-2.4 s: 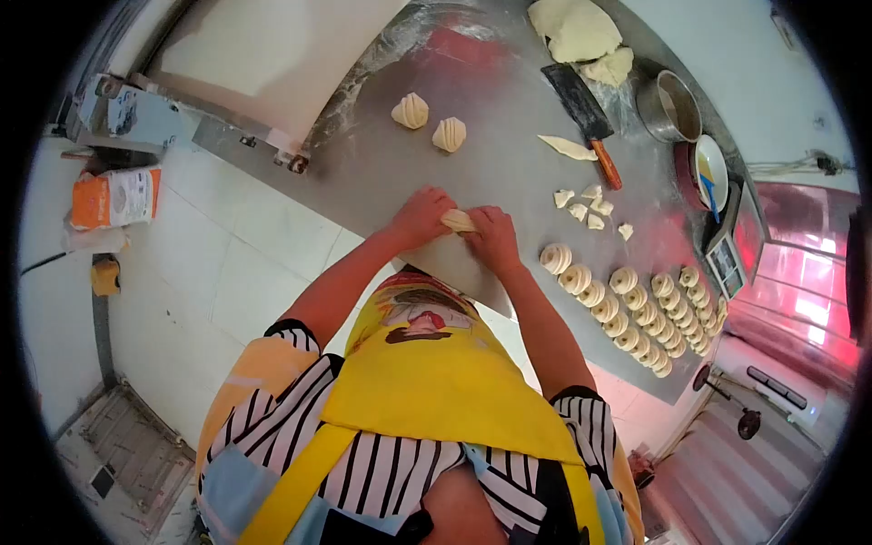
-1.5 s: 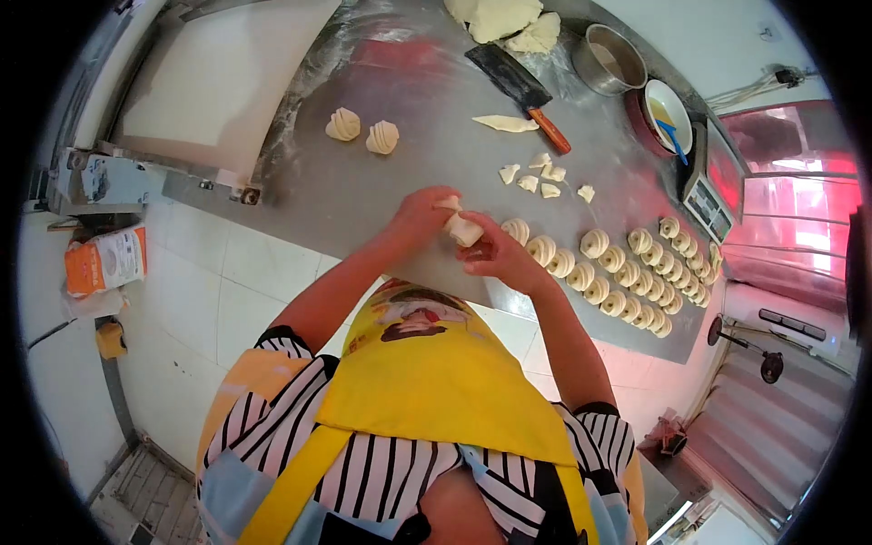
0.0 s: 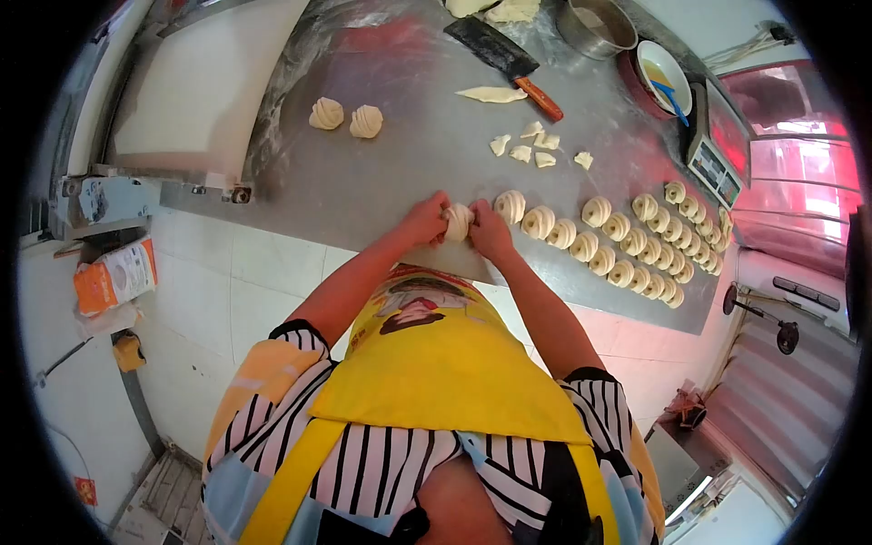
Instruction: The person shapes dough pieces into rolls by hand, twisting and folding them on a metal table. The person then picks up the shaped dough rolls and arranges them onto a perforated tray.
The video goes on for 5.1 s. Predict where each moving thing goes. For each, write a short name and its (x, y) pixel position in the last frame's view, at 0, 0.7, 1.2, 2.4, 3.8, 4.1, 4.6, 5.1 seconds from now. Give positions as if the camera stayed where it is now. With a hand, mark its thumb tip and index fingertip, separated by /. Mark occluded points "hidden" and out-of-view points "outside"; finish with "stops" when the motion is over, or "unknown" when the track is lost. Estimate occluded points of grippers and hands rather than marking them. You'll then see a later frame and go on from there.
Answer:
twisted dough roll: (458, 221) (458, 220) (496, 200) (496, 200) hidden hidden hidden hidden
twisted dough roll: (367, 121) (367, 121) (367, 121) (480, 198) hidden hidden hidden hidden
twisted dough roll: (326, 114) (326, 114) (326, 114) (455, 187) hidden hidden hidden hidden
row of twisted dough rolls: hidden hidden hidden (531, 215) (485, 295) (492, 429) (455, 510) (446, 532)
left hand: (449, 223)/(444, 212) (442, 212)/(439, 204) (406, 141)/(393, 103) (442, 197)/(469, 160) (462, 268)/(479, 264) (493, 412)/(494, 406) (466, 504)/(459, 497) (458, 526)/(449, 522)
right hand: (469, 225)/(472, 212) (471, 220)/(475, 211) (517, 259)/(517, 248) (566, 273)/(595, 234) (472, 317)/(477, 278) (470, 441)/(485, 417) (441, 513)/(450, 501) (439, 530)/(442, 524)

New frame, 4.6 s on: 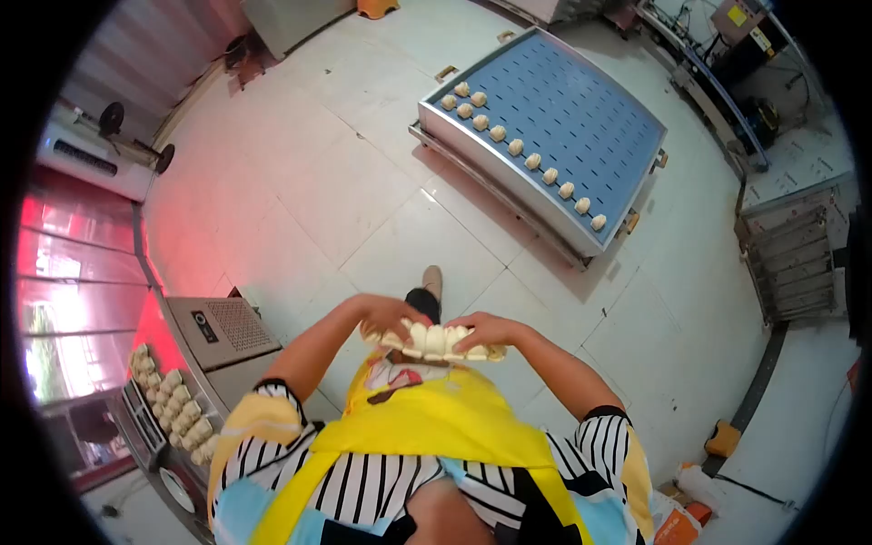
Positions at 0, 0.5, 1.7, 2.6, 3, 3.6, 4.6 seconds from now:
row of twisted dough rolls: (433, 341) (524, 201) (532, 130) stops
left hand: (409, 346)/(425, 333) (505, 180)/(518, 185) (449, 123)/(439, 118) (244, 426)/(250, 443) (225, 471)/(242, 483) (210, 453)/(201, 463) (208, 435)/(191, 433)
right hand: (458, 349)/(444, 331) (538, 195)/(531, 188) (518, 142)/(523, 134) (243, 313)/(224, 318) (172, 372)/(156, 383) (177, 390)/(168, 406) (197, 415)/(191, 424)

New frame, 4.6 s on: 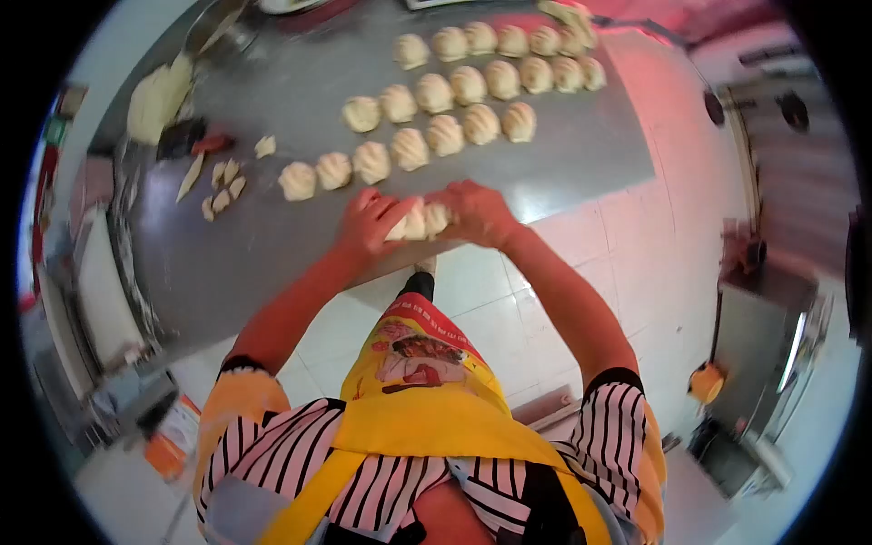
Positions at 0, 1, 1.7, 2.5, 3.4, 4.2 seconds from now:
row of twisted dough rolls: (421, 221) (511, 511) (487, 520) (488, 506) stops
row of twisted dough rolls: (409, 149) (409, 149) (409, 149) (409, 149) (409, 149) (391, 153)
left hand: (400, 240)/(414, 203) (526, 511)/(525, 515) (498, 521)/(496, 525) (556, 491)/(571, 486) (339, 354)/(301, 327) (333, 183)/(322, 137)
right hand: (444, 233)/(431, 198) (512, 520)/(518, 516) (485, 523)/(489, 524) (493, 506)/(500, 502) (531, 349)/(549, 322) (468, 157)/(441, 104)

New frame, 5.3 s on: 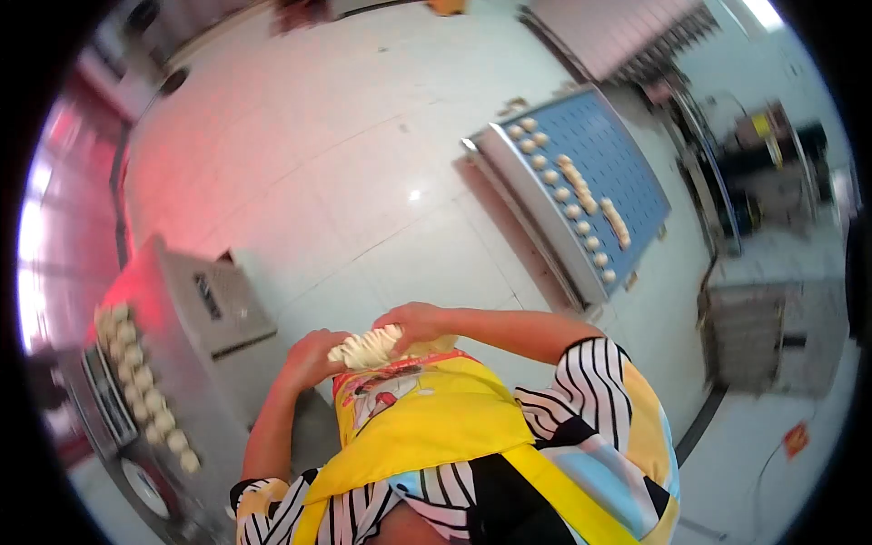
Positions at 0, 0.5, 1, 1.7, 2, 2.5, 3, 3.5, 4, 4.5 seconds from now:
row of twisted dough rolls: (368, 347) (551, 219) (586, 140) (568, 144) stops
left hand: (349, 368)/(350, 341) (533, 208)/(538, 204) (580, 129)/(585, 130) (533, 125)/(530, 113) (452, 149)/(430, 147) (366, 336)/(346, 357) (218, 443)/(217, 464) (185, 442)/(176, 454) (169, 412)/(150, 421) (162, 412)/(147, 410)
right hand: (397, 356)/(376, 330) (560, 229)/(553, 216) (592, 147)/(594, 140) (572, 156)/(574, 157) (535, 166)/(520, 161) (434, 184)/(413, 176) (144, 275)/(122, 278) (126, 307)/(111, 324) (144, 358)/(129, 377) (146, 378)/(139, 389)

